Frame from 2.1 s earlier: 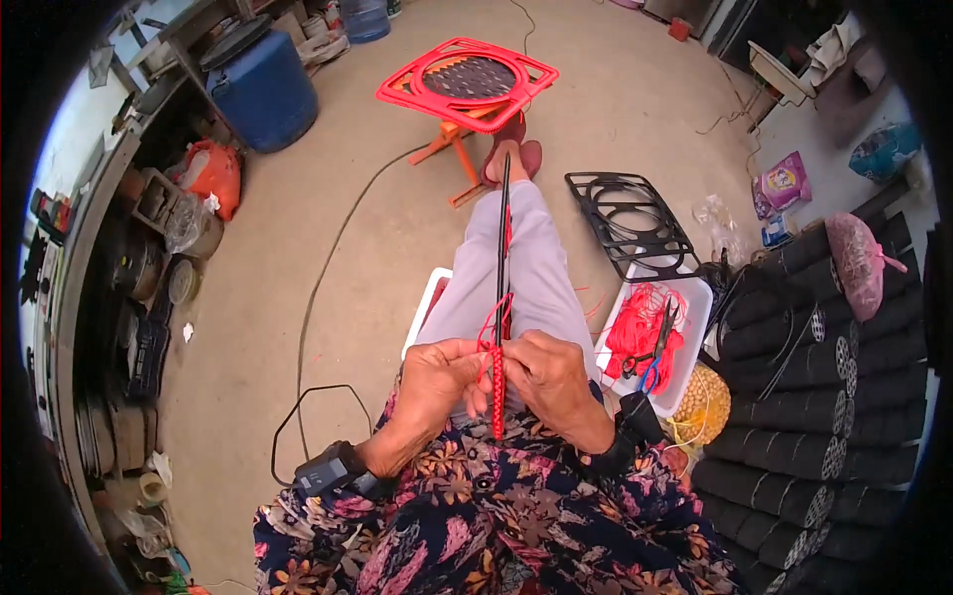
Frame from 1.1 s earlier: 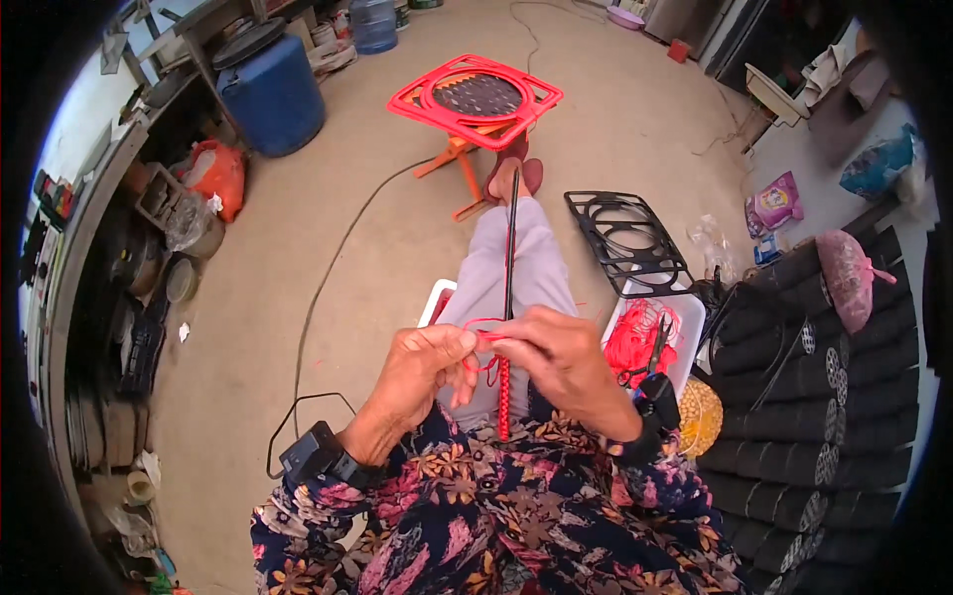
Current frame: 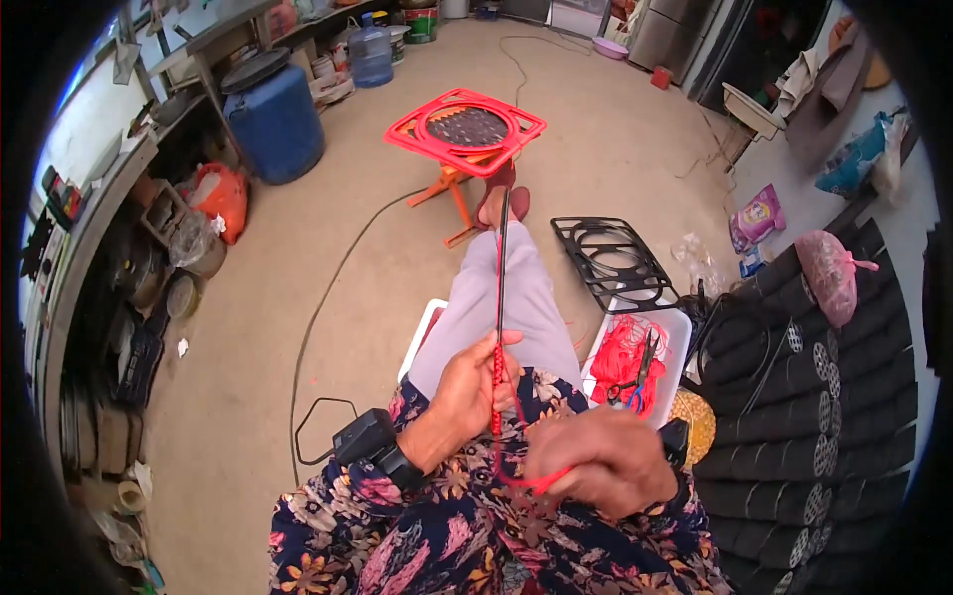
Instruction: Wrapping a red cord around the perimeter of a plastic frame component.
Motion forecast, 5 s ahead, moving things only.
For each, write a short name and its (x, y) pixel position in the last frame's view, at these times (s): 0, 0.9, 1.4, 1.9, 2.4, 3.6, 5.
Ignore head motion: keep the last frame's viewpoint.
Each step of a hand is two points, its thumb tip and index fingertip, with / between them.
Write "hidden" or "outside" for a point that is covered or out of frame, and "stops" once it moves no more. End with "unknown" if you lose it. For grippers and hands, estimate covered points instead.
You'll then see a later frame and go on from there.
red cord: (524, 479) (549, 309) (614, 303) (600, 312) (577, 331) (517, 259) (500, 350)
left hand: (492, 335)/(518, 343) (543, 314)/(544, 292) (579, 333)/(582, 343) (558, 317)/(558, 332) (543, 293)/(543, 312) (481, 230)/(494, 210) (494, 369)/(497, 381)
right hand: (555, 484)/(545, 462) (562, 312)/(545, 319) (643, 296)/(625, 291) (628, 309)/(615, 310) (598, 356)/(589, 348) (546, 255)/(539, 233) (517, 369)/(510, 362)

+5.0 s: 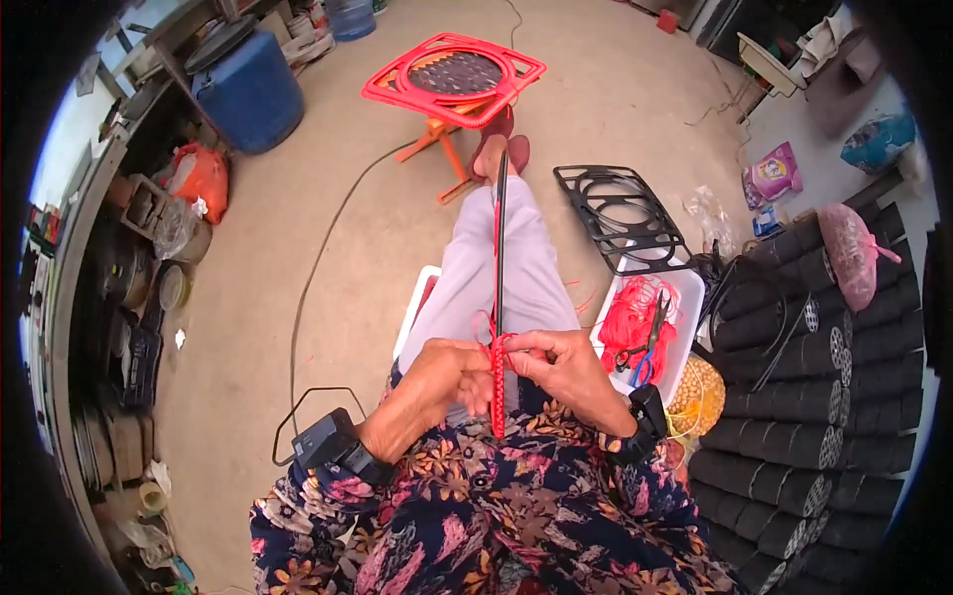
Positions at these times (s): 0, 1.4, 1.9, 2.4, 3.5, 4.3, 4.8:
black plastic frame partly wrapped in red: (499, 297) (493, 289) (492, 288) (483, 269) (490, 293) stops
red cord: (496, 336) (574, 315) (340, 513) (418, 364) (515, 275) (497, 318) (470, 336)
left hand: (489, 358)/(492, 371) (492, 340)/(511, 328) (496, 347)/(506, 323) (468, 334)/(469, 337) (449, 321)/(460, 334) (471, 347)/(484, 355) (451, 332)/(458, 341)
right hand: (515, 358)/(507, 349) (635, 308)/(605, 300) (371, 517)/(366, 498) (455, 384)/(447, 389) (553, 270)/(540, 268) (494, 354)/(490, 340) (493, 346)/(493, 337)

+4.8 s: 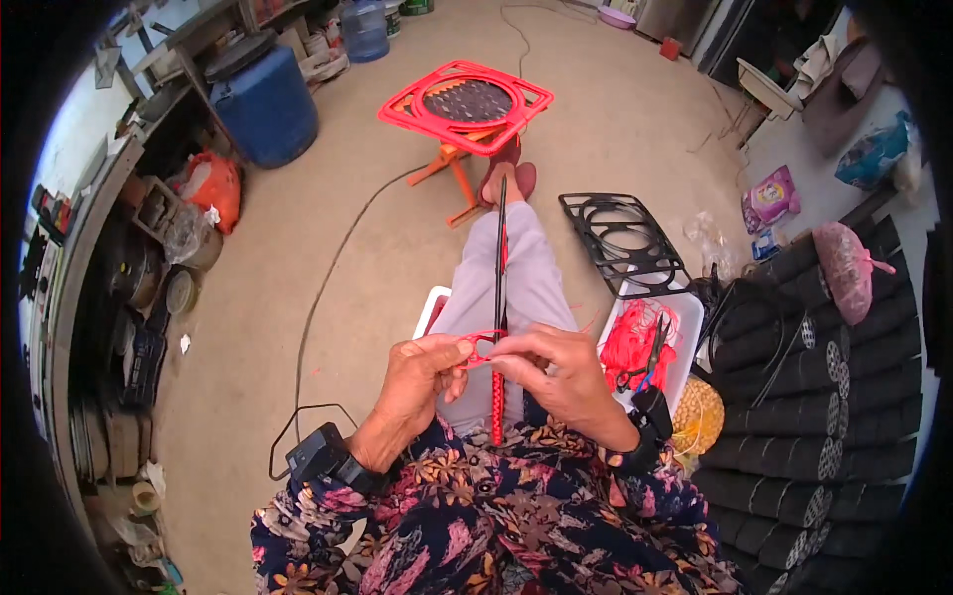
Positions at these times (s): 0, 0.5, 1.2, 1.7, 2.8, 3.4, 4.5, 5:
black plastic frame partly wrapped in red: (500, 308) (500, 308) (498, 310) (508, 310) (554, 301) (560, 315) (483, 332) (478, 335)
red cord: (481, 348) (483, 332) (569, 352) (494, 467) (643, 337) (645, 310) hidden (592, 357)
left hand: (463, 344)/(469, 354) (464, 335)/(477, 352) (488, 338)/(524, 349) (498, 347)/(520, 356) (584, 335)/(603, 344) (619, 344)/(624, 356) (556, 345)/(554, 371) (557, 351)/(554, 376)
right hand: (503, 357)/(503, 349) (502, 343)/(503, 338) (605, 328)/(588, 335) (509, 479)/(513, 460) (691, 285)/(688, 298) (615, 314)/(620, 338) (574, 320)/(554, 339) (571, 353)/(559, 380)

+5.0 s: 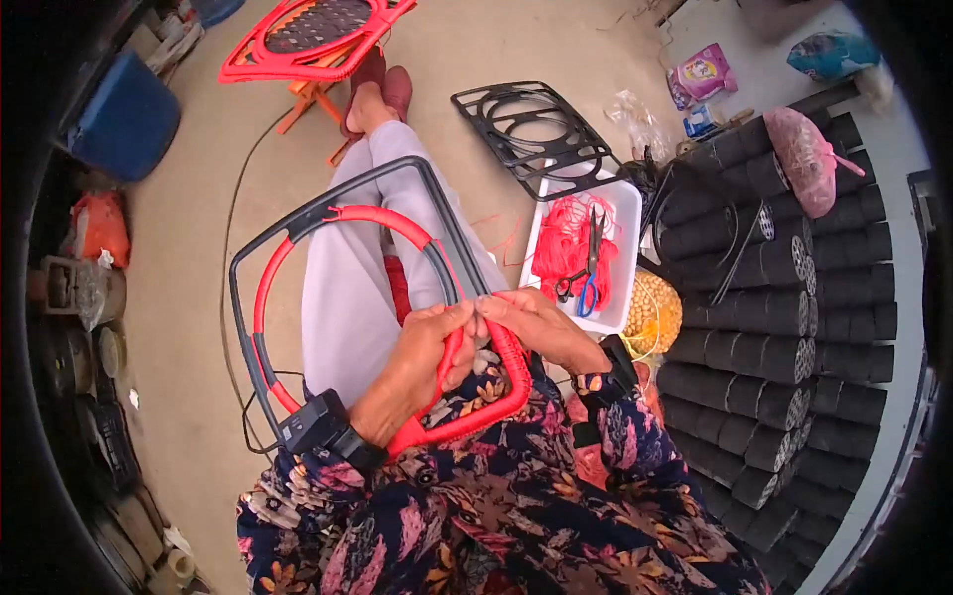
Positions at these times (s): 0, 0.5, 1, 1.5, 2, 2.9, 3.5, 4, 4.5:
black plastic frame partly wrapped in red: (369, 306) (368, 308) (361, 310) (365, 315) (360, 309) (389, 271) (401, 276) (364, 273) (339, 250)
red cord: (514, 297) (512, 296) (518, 315) (522, 339) (532, 354) (572, 229) (551, 266) (549, 216) (444, 151)
left hand: (468, 301)/(471, 332) (468, 297)/(467, 333) (459, 294)/(453, 329) (444, 285)/(440, 321) (442, 283)/(439, 317) (537, 255)/(531, 287) (509, 364)/(506, 376) (460, 258)/(468, 273) (436, 208)/(449, 212)
right hand: (486, 300)/(481, 330) (492, 325)/(493, 353) (512, 313)/(506, 336) (521, 349)/(507, 365) (505, 362)/(502, 383) (546, 234)/(540, 245) (558, 211)/(551, 218) (605, 196)/(590, 243) (488, 179)/(484, 211)

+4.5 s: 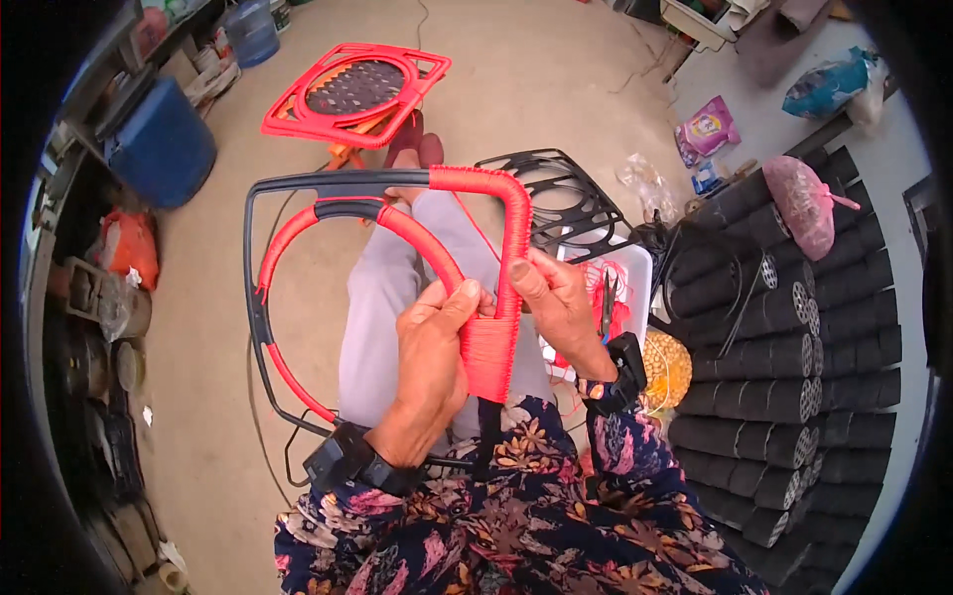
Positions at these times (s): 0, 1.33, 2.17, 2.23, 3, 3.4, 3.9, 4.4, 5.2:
black plastic frame partly wrapped in red: (384, 315) (385, 338) stops
red cord: (479, 231) (472, 281) (470, 270) (470, 272) (475, 262) (479, 257) (488, 250) (504, 248) (513, 246)
left hand: (473, 283)/(484, 286) (432, 242)/(445, 279) (433, 242)/(445, 278) (432, 243)/(445, 280) (432, 243)/(447, 283) stops
right hand: (519, 259)/(513, 285) (503, 314)/(492, 336) (507, 290)/(492, 317) (508, 290)/(493, 317) (522, 262)/(503, 292) (541, 257)/(507, 289) (543, 234)/(513, 278) (588, 218)/(518, 261) (559, 229)/(527, 267)

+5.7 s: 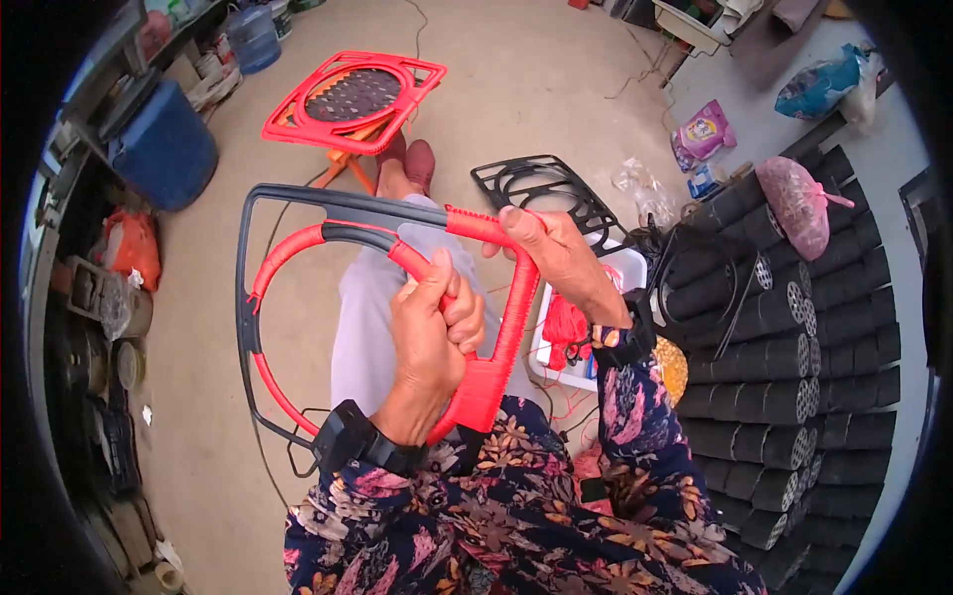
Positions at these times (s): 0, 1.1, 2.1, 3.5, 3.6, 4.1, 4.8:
black plastic frame partly wrapped in red: (381, 330) (372, 292) (391, 378) (398, 389) (398, 391) (395, 390) (377, 384)
red cord: hidden hidden (525, 400) (513, 383) (515, 385) (525, 411) (519, 441)
left hand: (432, 248)/(443, 296) (442, 241)/(438, 295) (475, 411)/(451, 439) (470, 411)/(442, 437) (470, 410)/(444, 438) (476, 421)/(450, 448) (461, 414)/(439, 443)
right hand: (519, 200)/(500, 247) (558, 209)/(524, 262) (493, 404)/(496, 428) (501, 384)/(483, 408) (498, 392)/(484, 413) (504, 416)/(492, 433) (499, 446)/(491, 455)

